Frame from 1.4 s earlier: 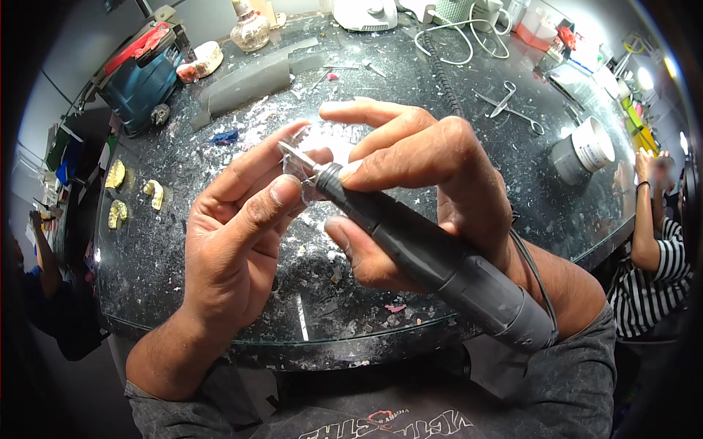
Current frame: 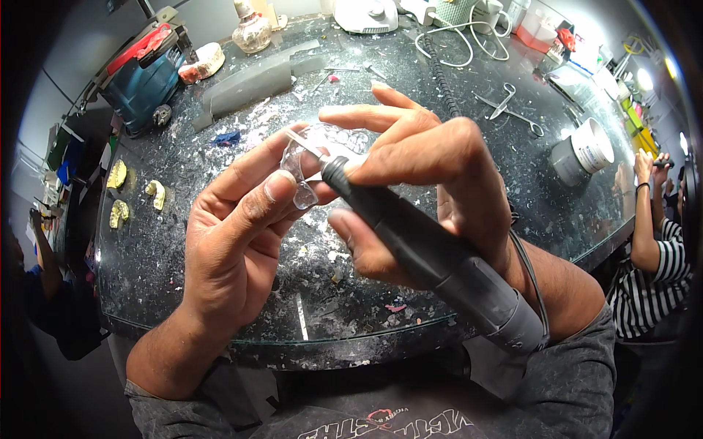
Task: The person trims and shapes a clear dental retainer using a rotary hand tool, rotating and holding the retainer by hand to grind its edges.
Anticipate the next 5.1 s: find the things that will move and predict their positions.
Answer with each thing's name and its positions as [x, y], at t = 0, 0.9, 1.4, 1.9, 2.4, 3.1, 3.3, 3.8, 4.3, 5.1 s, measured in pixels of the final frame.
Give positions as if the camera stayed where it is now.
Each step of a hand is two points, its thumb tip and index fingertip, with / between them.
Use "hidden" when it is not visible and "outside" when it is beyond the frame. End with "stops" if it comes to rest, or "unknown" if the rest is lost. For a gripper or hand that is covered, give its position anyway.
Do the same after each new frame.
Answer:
clear dental retainer: [305, 159] [303, 160] [303, 159] [300, 162] [298, 162] [314, 163] [329, 154] [305, 154] stops
dark gray rotary hand tool: [435, 252] [424, 259] [424, 263] [431, 262] [435, 259] [489, 193] [492, 185] [469, 219] [443, 247] [437, 252]
left hand: [274, 184]/[293, 133] [270, 177]/[295, 131] [275, 178]/[292, 131] [272, 180]/[282, 128] [277, 192]/[287, 131] [273, 183]/[286, 127] [285, 177]/[307, 139] [257, 172]/[300, 142] [274, 173]/[295, 138] [273, 178]/[290, 136]
right hand: [345, 213]/[360, 185] [353, 223]/[351, 191] [358, 217]/[353, 185] [357, 211]/[357, 177] [353, 237]/[365, 183] [376, 152]/[364, 98] [385, 145]/[373, 94] [379, 168]/[361, 107] [342, 200]/[356, 155] [343, 209]/[356, 164]

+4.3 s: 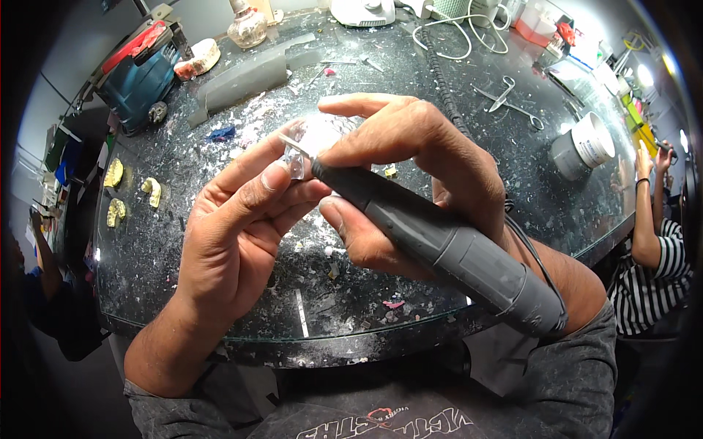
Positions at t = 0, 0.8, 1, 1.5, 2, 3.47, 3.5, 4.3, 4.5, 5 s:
dark gray rotary hand tool: [442, 243] [435, 248] [438, 257] [441, 256] [447, 247] [442, 248] stops
left hand: [266, 168]/[288, 132] [265, 172]/[283, 129] [266, 170]/[285, 125] [265, 172]/[284, 126] [266, 175]/[284, 124] [256, 164]/[284, 130] [255, 164]/[284, 130] [253, 160]/[283, 126] [257, 164]/[282, 128] [250, 164]/[280, 123]
right hand: [335, 194]/[348, 147] [337, 204]/[349, 156] [335, 221]/[340, 175] [333, 211]/[340, 174] [342, 206]/[357, 165] [336, 212]/[344, 170] stops

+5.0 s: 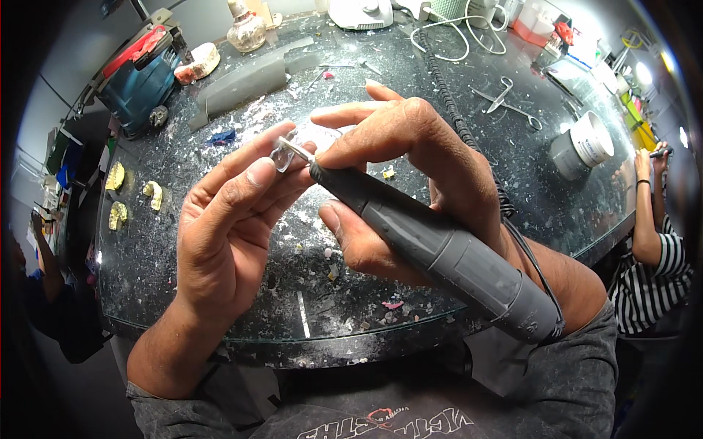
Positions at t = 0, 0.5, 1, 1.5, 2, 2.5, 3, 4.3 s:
clear dental retainer: [292, 147] [288, 151] [285, 152] [283, 154] [283, 155] [300, 151] [300, 150] [309, 153]
dark gray rotary hand tool: [437, 248] [435, 248] [438, 246] [444, 248] [445, 249] [443, 250] [442, 253] [475, 187]
left hand: [251, 167]/[280, 126] [263, 170]/[283, 132] [263, 175]/[274, 127] [265, 179]/[256, 112] [255, 171]/[265, 120] [257, 173]/[276, 133] [257, 171]/[275, 139] [248, 175]/[278, 123]
right hand: [334, 212]/[340, 170] [332, 215]/[333, 173] [334, 218]/[335, 172] [334, 221]/[340, 173] [338, 219]/[340, 177] [345, 215]/[353, 154] [342, 215]/[349, 164] [347, 161]/[343, 104]

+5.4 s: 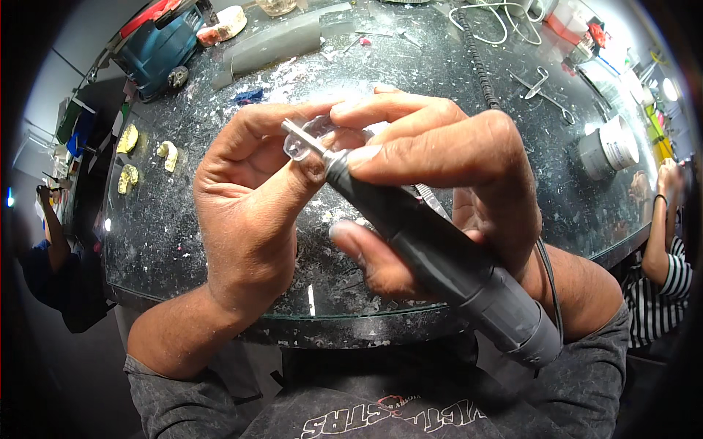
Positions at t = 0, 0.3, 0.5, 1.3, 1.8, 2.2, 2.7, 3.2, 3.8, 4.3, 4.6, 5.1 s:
clear dental retainer: [316, 134] [312, 137] [312, 136] [315, 140] [313, 136] [311, 140] [314, 134] [321, 127] [313, 110] [312, 134] [312, 129] [312, 128]
dark gray rotary hand tool: [444, 259] [436, 263] [438, 266] [441, 271] [435, 272] [435, 281] [437, 274] [451, 267] [461, 248] [446, 255] [448, 255] [457, 253]
left hand: [327, 155]/[314, 104] [323, 157]/[316, 107] [322, 153]/[319, 106] [333, 167]/[324, 107] [330, 157]/[326, 110] [329, 150]/[330, 108] [326, 150]/[327, 102] [318, 149]/[324, 98] [317, 124]/[331, 93] [327, 150]/[321, 98] [324, 147]/[326, 99] [326, 144]/[326, 98]
right hand: [346, 231]/[370, 180] [348, 223]/[359, 190] [352, 246]/[345, 191] [350, 242]/[349, 191] [348, 226]/[349, 188] [348, 233]/[350, 204] [356, 218]/[361, 182] [370, 213]/[378, 167] [380, 199]/[399, 137] [365, 208]/[369, 157] [368, 210]/[369, 156] [361, 220]/[374, 153]

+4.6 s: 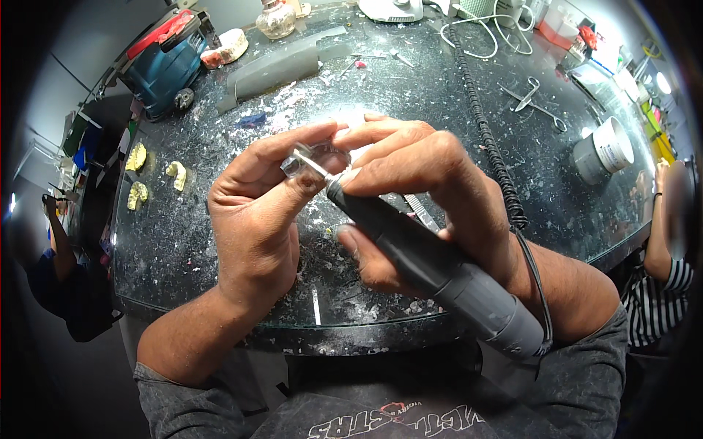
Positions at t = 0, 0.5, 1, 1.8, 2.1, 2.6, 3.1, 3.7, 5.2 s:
clear dental retainer: [311, 156] [310, 155] [312, 157] [309, 144] [314, 147] [315, 146] [315, 147] [331, 152] [323, 143]
dark gray rotary hand tool: [435, 266] [443, 264] [443, 258] [439, 253] [437, 265] [447, 267] [454, 268] [490, 230] [472, 232]
left hand: [322, 171]/[323, 127] [323, 169]/[322, 126] [321, 167]/[322, 135] [318, 163]/[324, 114] [331, 183]/[331, 119] [329, 169]/[339, 114] [325, 169]/[337, 115] [337, 171]/[345, 118] [328, 179]/[322, 120]
right hand: [364, 227]/[360, 180] [356, 236]/[364, 177] [370, 218]/[364, 174] [363, 223]/[378, 161] [353, 240]/[371, 181] [355, 252]/[368, 185] [354, 248]/[378, 177] [358, 210]/[400, 114] [365, 215]/[394, 148]

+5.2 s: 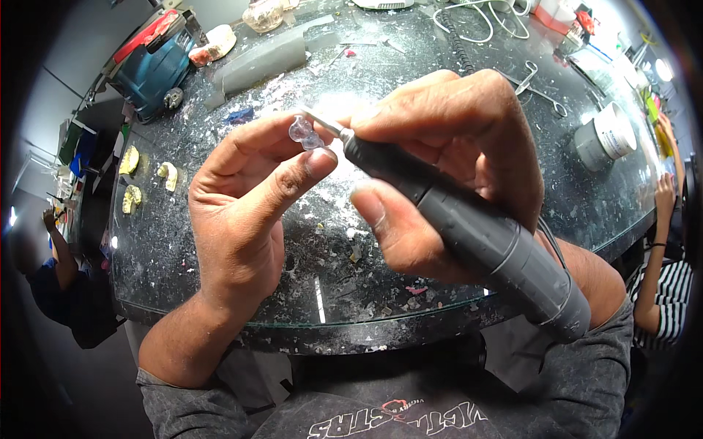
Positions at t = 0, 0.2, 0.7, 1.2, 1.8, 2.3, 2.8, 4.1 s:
clear dental retainer: [308, 134] [310, 136] [302, 134] [305, 133] [305, 132] [294, 119] [315, 132] [307, 147]
dark gray rotary hand tool: [470, 226] [462, 239] [467, 249] [474, 246] [487, 231] [495, 188] [498, 180] [465, 246]
left hand: [313, 172]/[305, 110] [310, 174]/[294, 124] [308, 168]/[297, 118] [309, 164]/[299, 111] [304, 150]/[310, 103] [279, 133]/[276, 102] [298, 149]/[287, 115] [308, 166]/[296, 144]
right hand: [351, 210]/[377, 135] [345, 208]/[366, 133] [350, 220]/[362, 156] [360, 209]/[375, 158] [344, 222]/[371, 129] [368, 137]/[368, 66] [368, 131]/[397, 49] [353, 206]/[360, 161]

